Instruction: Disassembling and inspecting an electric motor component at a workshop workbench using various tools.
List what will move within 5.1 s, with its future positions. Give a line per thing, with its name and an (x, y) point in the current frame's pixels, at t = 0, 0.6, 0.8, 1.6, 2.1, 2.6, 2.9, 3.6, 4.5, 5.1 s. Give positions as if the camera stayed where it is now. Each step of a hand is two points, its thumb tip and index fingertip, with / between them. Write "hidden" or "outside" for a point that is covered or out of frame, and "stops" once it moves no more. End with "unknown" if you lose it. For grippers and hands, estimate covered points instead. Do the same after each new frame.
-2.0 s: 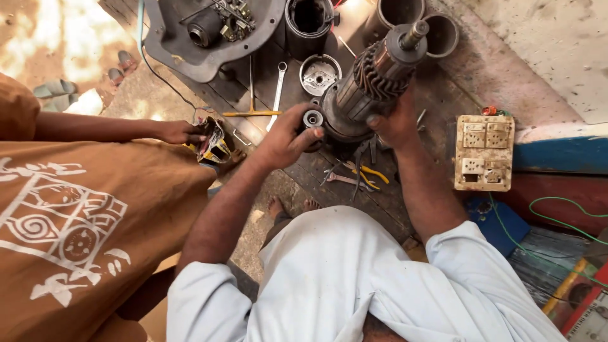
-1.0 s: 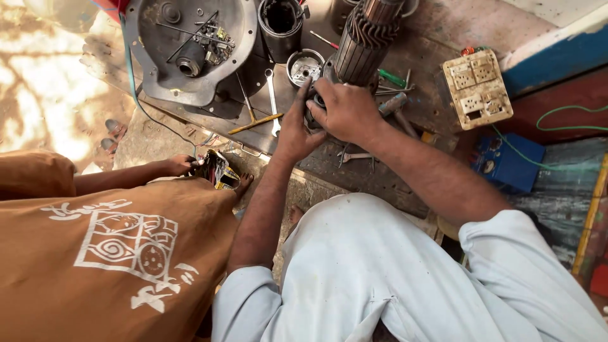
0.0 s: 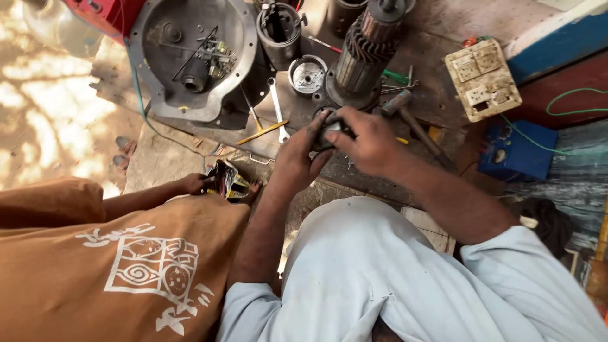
motor armature with shaft and pinion gear: (366, 55) (366, 55) (399, 93) (388, 78) (376, 84) (380, 62) (372, 62) (375, 58) (425, 30) outside
small cylindrical solenoid plunger: (328, 128) (193, 87) (203, 100) (208, 116) stops
black drive-end housing with two round openings: (350, 90) (350, 90) (350, 90) (351, 134) (351, 127) (354, 112) (354, 110) (353, 121) (348, 107) (348, 107)
left hand: (338, 154)/(317, 108) (190, 98)/(182, 92) (200, 109)/(189, 100) (367, 167)/(330, 140) (342, 136)/(334, 117) (354, 118)/(339, 107) (352, 111)/(338, 100) (351, 102)/(343, 95) (338, 74)/(331, 65) (181, 52)/(166, 53)
right hand: (330, 134)/(334, 115) (395, 137)/(414, 73) (389, 141)/(390, 54) (388, 123)/(388, 53) (387, 114)/(394, 43) (415, 65)/(407, 23) (410, 65)/(404, 22) (411, 59)/(402, 21) (488, 38)/outside outside

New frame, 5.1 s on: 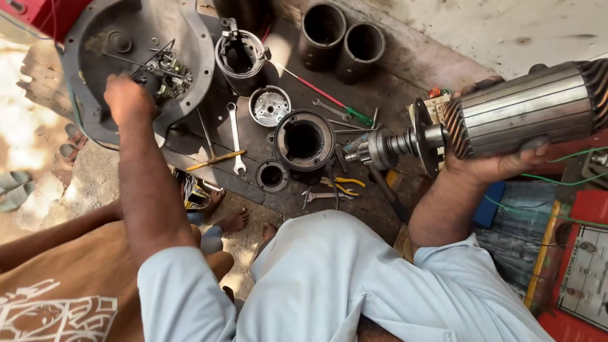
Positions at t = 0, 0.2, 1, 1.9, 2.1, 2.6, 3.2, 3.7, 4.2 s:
motor armature with shaft and pinion gear: (518, 112) (510, 113) (381, 158) (335, 233) (334, 233) (335, 233) (336, 238) (341, 251) (355, 231)
left hand: (151, 85)/(136, 84) (142, 86)/(137, 78) (309, 250)/(303, 203) (321, 239)/(322, 227) (330, 237)/(329, 231) (335, 209)/(325, 209) (347, 201)/(332, 202) (369, 217)/(335, 192) (363, 252)/(348, 213)
right hand: (532, 145)/(557, 91) (530, 141)/(542, 91) (413, 150)/(380, 136) (359, 210)/(329, 211) (358, 213)/(328, 210) (363, 229)/(353, 234) (349, 257)/(349, 255) (348, 256)/(357, 221) (358, 239)/(361, 218)

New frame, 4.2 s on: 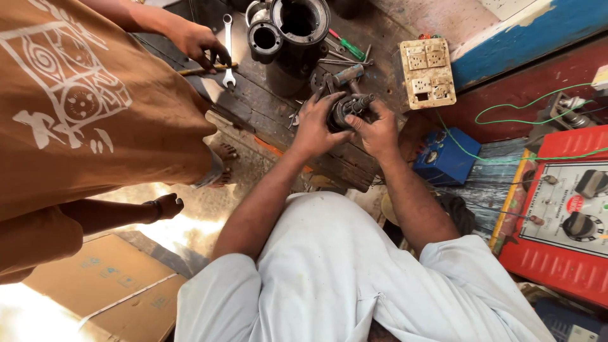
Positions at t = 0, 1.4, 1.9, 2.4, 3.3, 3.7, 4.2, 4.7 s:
right hand: (347, 118)/(353, 101) (338, 134)/(345, 107) (346, 135)/(344, 111) (343, 136)/(345, 110) (346, 139)/(343, 116) (341, 137)/(346, 114) (340, 135)/(342, 111) (344, 135)/(348, 109)

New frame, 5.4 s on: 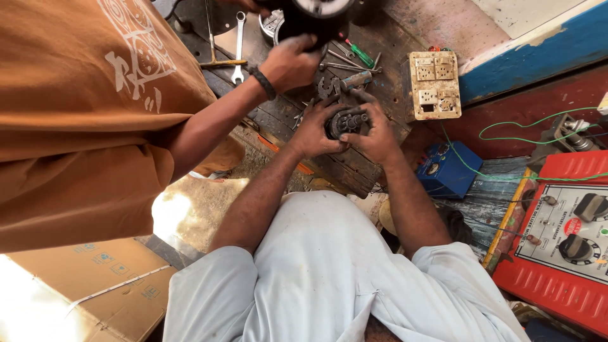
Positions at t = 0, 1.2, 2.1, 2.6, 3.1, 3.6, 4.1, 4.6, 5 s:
motor armature with shaft and pinion gear: (346, 124) (345, 115) (343, 105) (325, 108) (328, 107) (326, 114) (325, 117) stops
left hand: (347, 149)/(348, 106) (291, 128)/(288, 96) (357, 116)/(353, 90) (329, 115)/(318, 84) (325, 133)/(318, 87) (338, 127)/(320, 85) (332, 136)/(316, 83) (334, 140)/(317, 85) (334, 143)/(323, 90)
right hand: (343, 139)/(349, 116) (375, 103)/(375, 87) (339, 112)/(347, 95) (323, 116)/(333, 100) (319, 113)/(333, 95) (371, 128)/(365, 123) (354, 141)/(354, 106) (327, 133)/(316, 110) (327, 134)/(317, 109)

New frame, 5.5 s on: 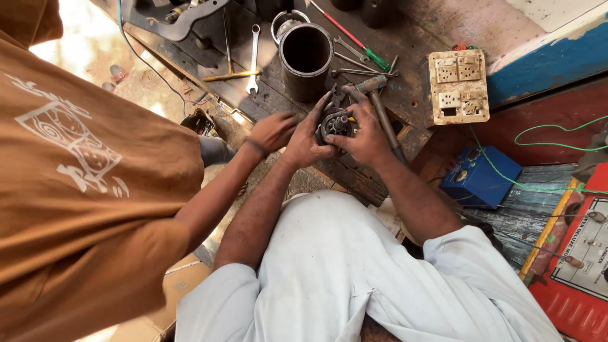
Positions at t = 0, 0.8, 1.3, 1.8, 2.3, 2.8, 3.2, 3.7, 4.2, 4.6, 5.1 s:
large grey steel pliers: (251, 117) (251, 117) (251, 117) (251, 117) (251, 117) (251, 117) (269, 149) (432, 192) (407, 168) (437, 150) (374, 168)
left hand: (342, 150)/(328, 92) (341, 154)/(331, 95) (346, 155)/(333, 95) (344, 152)/(335, 97) (341, 149)/(338, 96) (350, 145)/(343, 95) (341, 150)/(345, 104) (337, 142)/(339, 105) (350, 131)/(344, 106) (342, 134)/(340, 107) (335, 134)/(334, 107)
right hand: (328, 142)/(335, 120) (338, 145)/(331, 121) (336, 146)/(330, 121) (335, 143)/(339, 118) (332, 143)/(343, 114) (332, 171)/(311, 149) (283, 148)/(271, 141) (433, 181)/(426, 174) (391, 179)/(403, 150) (390, 161)/(412, 126) (375, 146)/(388, 114)

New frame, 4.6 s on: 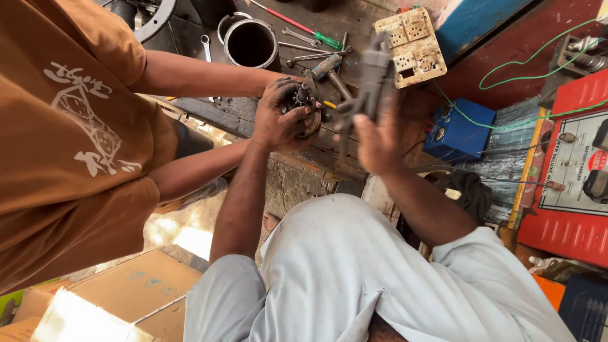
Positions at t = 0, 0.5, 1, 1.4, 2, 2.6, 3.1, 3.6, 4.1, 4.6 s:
motor armature with shaft and pinion gear: (301, 105) (294, 102) (291, 103) (290, 101) (286, 111) (291, 120) (288, 130) (282, 142) (277, 134) (283, 131)
large grey steel pliers: (371, 85) (327, 126) (330, 100) (328, 97) (325, 88) (331, 98) (312, 127) (304, 143) (300, 136) (309, 129)
left hand: (306, 111)/(298, 86) (300, 113)/(292, 88) (297, 104)/(287, 89) (293, 98)/(285, 82) (284, 100)/(277, 89) (287, 116)/(277, 99) (286, 134)/(279, 118) (285, 147)/(275, 137) (277, 140)/(268, 132) (278, 134)/(270, 124)
right hand: (353, 123)/(365, 83) (338, 113)/(343, 80) (334, 123)/(336, 82) (332, 123)/(333, 84) (331, 105)/(328, 72) (329, 120)/(332, 80) (324, 152)/(317, 119) (321, 170)/(310, 133) (316, 163)/(312, 128) (320, 155)/(319, 119)

